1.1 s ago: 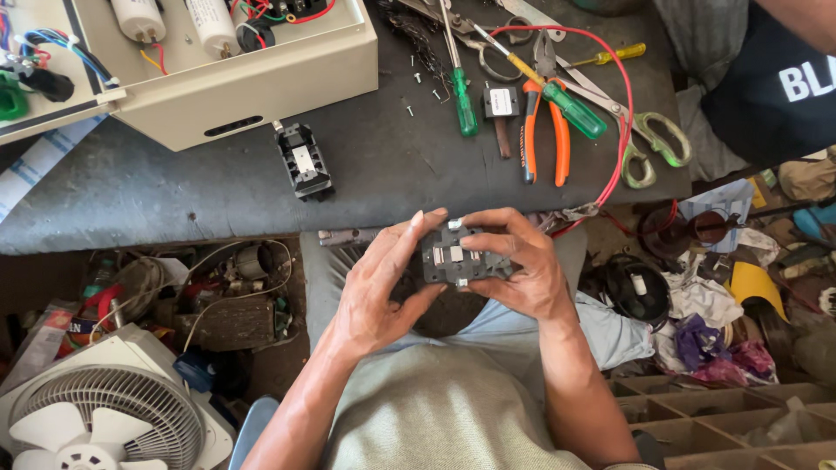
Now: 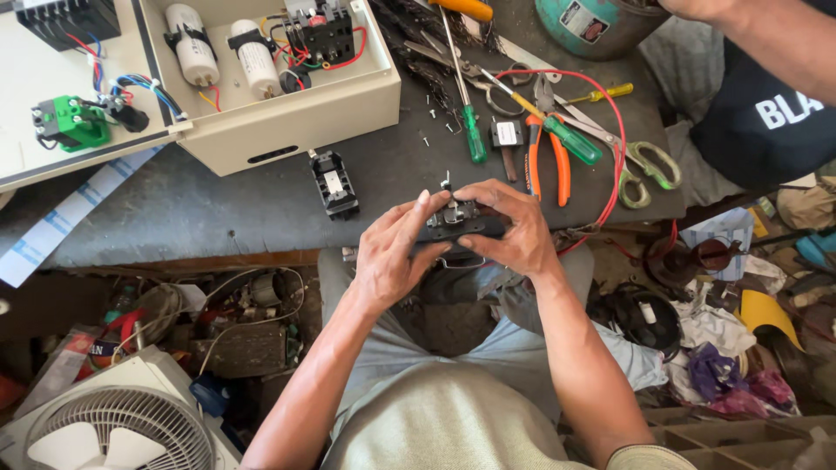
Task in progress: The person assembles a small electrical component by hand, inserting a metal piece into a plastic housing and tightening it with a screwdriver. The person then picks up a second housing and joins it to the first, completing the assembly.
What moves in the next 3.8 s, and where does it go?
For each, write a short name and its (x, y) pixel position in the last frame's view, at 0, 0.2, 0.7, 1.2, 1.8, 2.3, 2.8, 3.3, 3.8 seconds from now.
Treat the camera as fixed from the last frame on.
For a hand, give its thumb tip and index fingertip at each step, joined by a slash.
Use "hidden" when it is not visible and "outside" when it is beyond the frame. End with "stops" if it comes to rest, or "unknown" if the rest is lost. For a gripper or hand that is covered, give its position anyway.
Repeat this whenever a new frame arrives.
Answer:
black plastic block with metal contacts: (455, 218) (454, 211) (458, 209) (458, 212) (468, 214) (470, 214) (452, 188) (452, 176) (459, 179)
left hand: (447, 248)/(428, 192) (445, 236)/(431, 184) (439, 224)/(432, 201) (433, 223)/(439, 207) (441, 221)/(454, 187) (431, 242)/(452, 199) (364, 217)/(286, 154) (345, 217)/(270, 158) (360, 226)/(286, 143)
right hand: (455, 243)/(458, 194) (449, 231)/(450, 182) (440, 226)/(440, 178) (438, 229)/(440, 182) (449, 223)/(456, 177) (444, 220)/(447, 176) (454, 211)/(462, 170) (457, 204)/(464, 158) (467, 202)/(475, 160)

